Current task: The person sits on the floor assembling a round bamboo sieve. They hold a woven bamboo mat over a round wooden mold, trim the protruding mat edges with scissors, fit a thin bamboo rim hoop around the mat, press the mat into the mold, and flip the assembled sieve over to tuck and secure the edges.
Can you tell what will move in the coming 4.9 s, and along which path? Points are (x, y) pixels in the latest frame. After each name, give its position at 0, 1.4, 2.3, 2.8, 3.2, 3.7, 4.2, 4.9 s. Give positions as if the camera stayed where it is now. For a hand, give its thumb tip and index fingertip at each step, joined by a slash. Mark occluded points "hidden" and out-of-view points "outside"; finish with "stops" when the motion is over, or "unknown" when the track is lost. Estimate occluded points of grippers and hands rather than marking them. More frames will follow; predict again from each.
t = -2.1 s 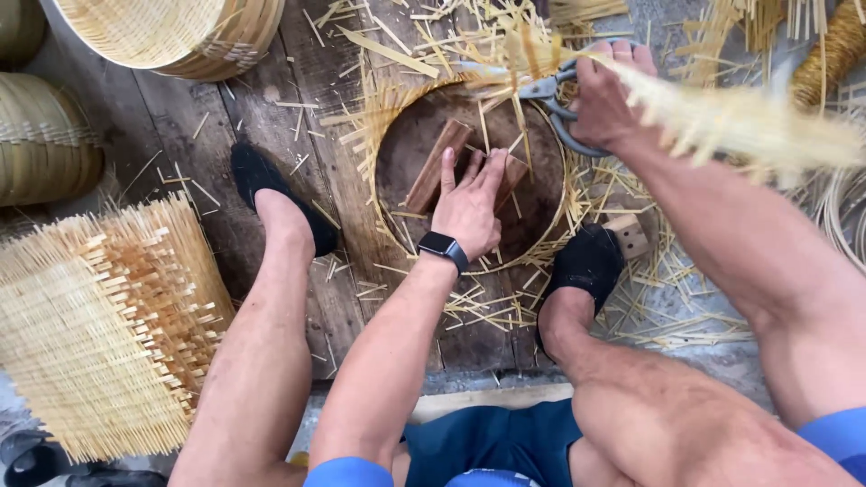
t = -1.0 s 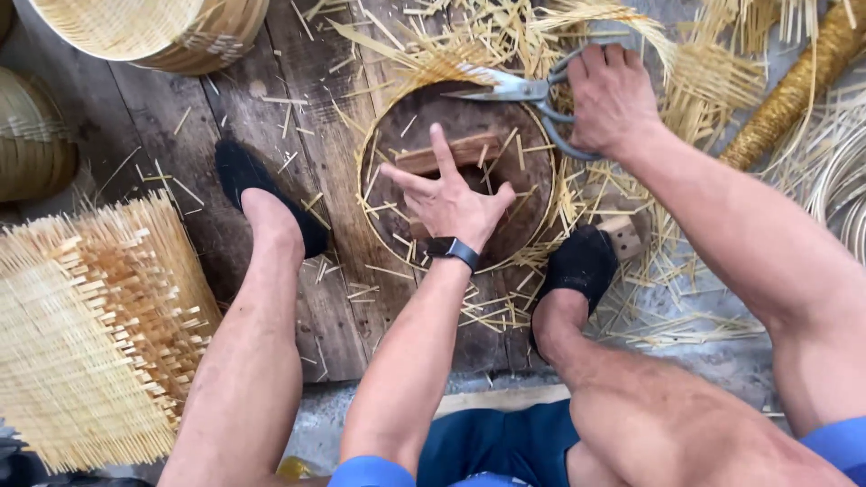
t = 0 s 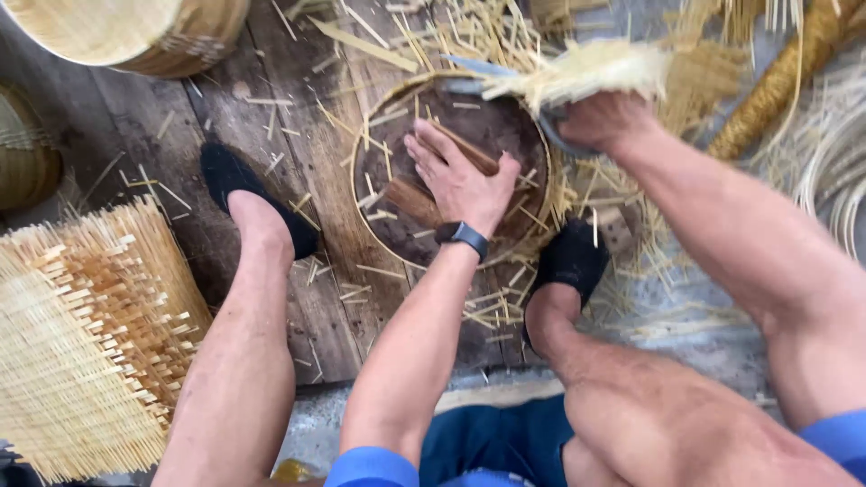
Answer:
large metal scissors: (521, 89) (668, 16) (700, 61) (681, 65) stops
round dark wooden mold: (451, 170) (445, 173) (457, 179) (458, 185) (448, 187) (457, 190) (477, 170) (461, 142)
round woven bamboo sieve: (451, 170) (444, 173) (458, 177) (455, 183) (448, 186) (457, 190) (476, 171) (461, 143)
frayed woven bamboo offcut: (595, 70) outside outside stops
left hand: (503, 156)/(411, 124) (494, 213)/(464, 125) (477, 98)/(475, 64) (514, 111)/(499, 90) (403, 123)/(390, 116) (381, 160)/(364, 159) (400, 222)/(398, 227) (439, 227)/(437, 233)
right hand: (579, 108)/(583, 110) (643, 61)/(677, 72) (689, 115)/(719, 96) (542, 170)/(549, 174) (535, 196)/(556, 199) (535, 212)/(555, 217) (559, 180)/(573, 178) (553, 160)/(569, 154)

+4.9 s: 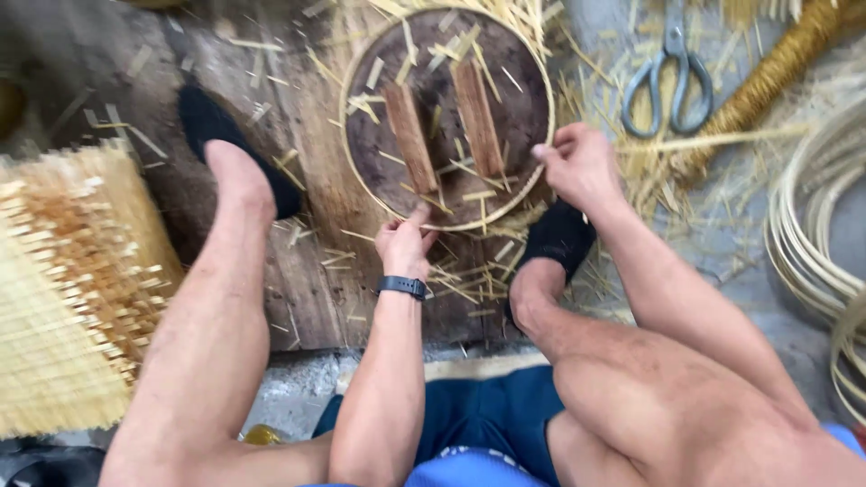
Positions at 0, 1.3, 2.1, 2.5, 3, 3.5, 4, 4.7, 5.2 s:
round dark wooden mold: (448, 116) (521, 150) (445, 85) stops
round woven bamboo sieve: (448, 116) (481, 45) (442, 93) (448, 86) outside outside outside outside outside
square woven bamboo mat: (47, 311) (47, 311) (47, 311) (47, 311) (47, 311) (47, 311) (47, 311) (47, 311) outside
left hand: (419, 201)/(416, 208) (401, 70)/(395, 34) (322, 6)/(327, 70) (517, 202)/(526, 159) (229, 15)/outside outside outside (146, 233)/outside (77, 328)/(70, 328)
right hand: (538, 141)/(553, 136) (557, 175)/(533, 133) (522, 231)/(509, 220) (514, 231)/(511, 220) (511, 230)/(504, 221) (507, 233)/(500, 223) (505, 233)/(497, 221) (513, 202)/(510, 190) (484, 219)/(484, 224)

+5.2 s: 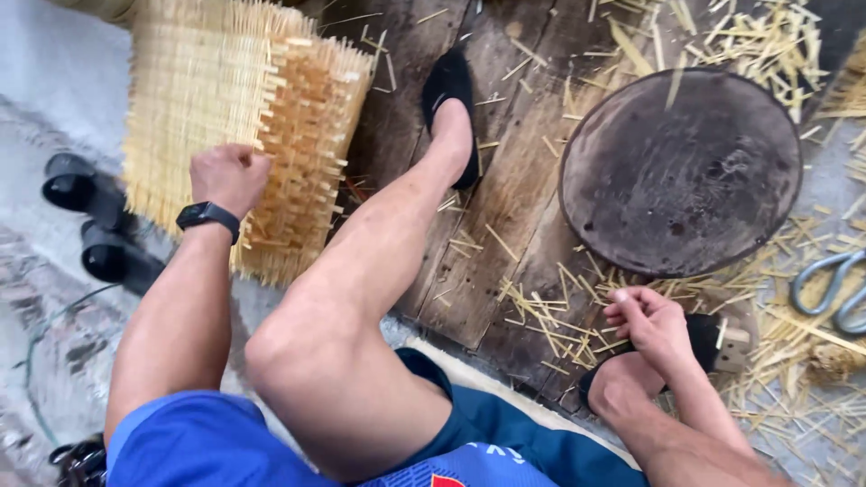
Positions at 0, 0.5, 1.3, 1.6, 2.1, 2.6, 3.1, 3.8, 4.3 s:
square woven bamboo mat: (196, 119) (210, 125) (237, 136) (172, 125) (700, 176) (687, 193) (688, 184) (717, 163) (724, 162)
left hand: (261, 159)/(252, 156) (282, 148)/(278, 125) (223, 120)/(213, 112) (132, 70)/(134, 63) (670, 313)/(660, 293) (577, 166)/(571, 154) (605, 221)/(628, 144) (623, 281)/(695, 216) (623, 280)/(694, 214)
right hand: (625, 293)/(617, 297) (625, 299)/(619, 295) (625, 291)/(620, 288) (628, 290)/(620, 287) (817, 263)/(783, 252) (778, 257)/(782, 244) (777, 247)/(785, 239) outside outside

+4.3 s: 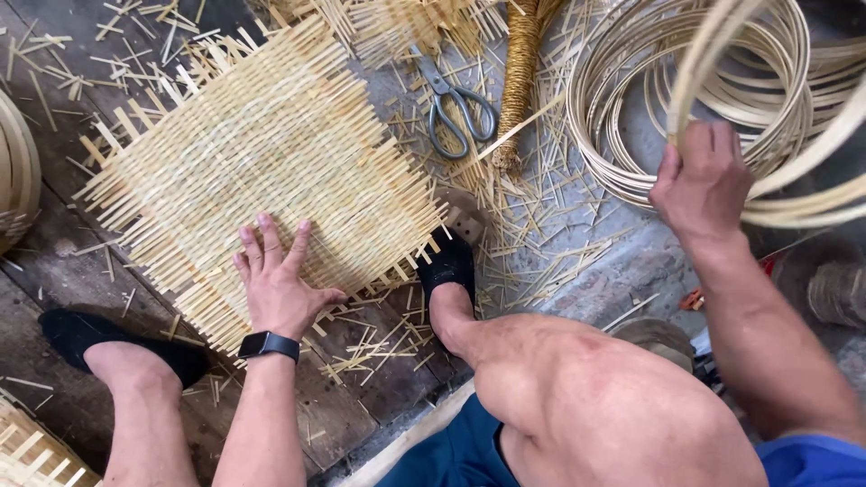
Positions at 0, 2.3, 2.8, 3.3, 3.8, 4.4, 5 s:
square woven bamboo mat: (264, 183) (238, 249) (238, 249) (238, 249) (293, 224) (291, 220) (294, 217)
thin bamboo rim hoop: hidden (208, 182) (248, 201) (246, 230) (286, 210) (291, 206) (290, 201)
bunch of bamboo hoops: (785, 108) (587, 16) (590, 48) stops
left hand: (345, 298)/(306, 220) (68, 304)/(122, 281) (88, 281)/(139, 285) (88, 272)/(128, 270) (204, 272)/(183, 255) (211, 266)/(199, 267) (211, 263)/(201, 262)
right hand: (677, 148)/(690, 143) outside/(295, 57) (311, 62)/(348, 99) (314, 110)/(316, 123) (361, 144)/(344, 129) (360, 139)/(358, 130) (367, 131)/(373, 126)

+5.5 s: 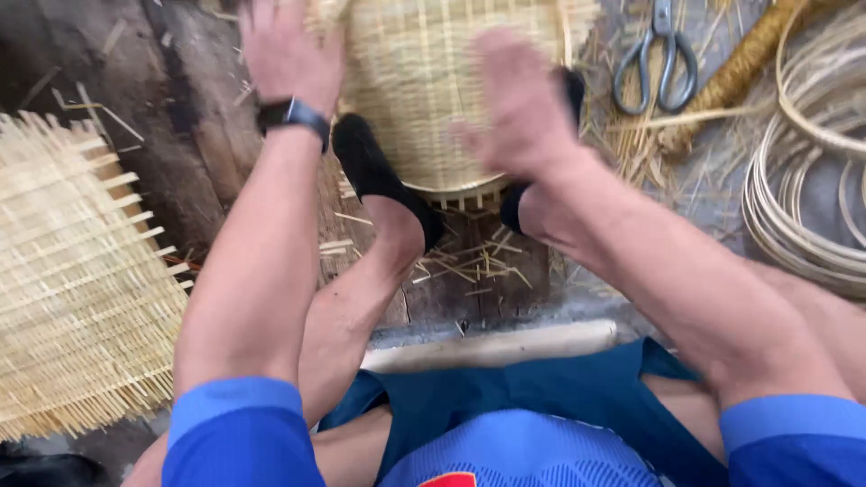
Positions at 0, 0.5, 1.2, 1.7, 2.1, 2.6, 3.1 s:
square woven bamboo mat: (447, 84) (465, 69) (471, 49) (468, 41) (467, 50) (457, 50) (434, 85)
thin bamboo rim hoop: (451, 74) (479, 70) (473, 63) (469, 52) (464, 58) (455, 60) (438, 86)
left hand: (348, 43)/(333, 38) outside outside outside outside outside outside/(340, 9)
right hand: (455, 138)/(474, 55) (423, 204)/(414, 141) outside outside outside outside outside

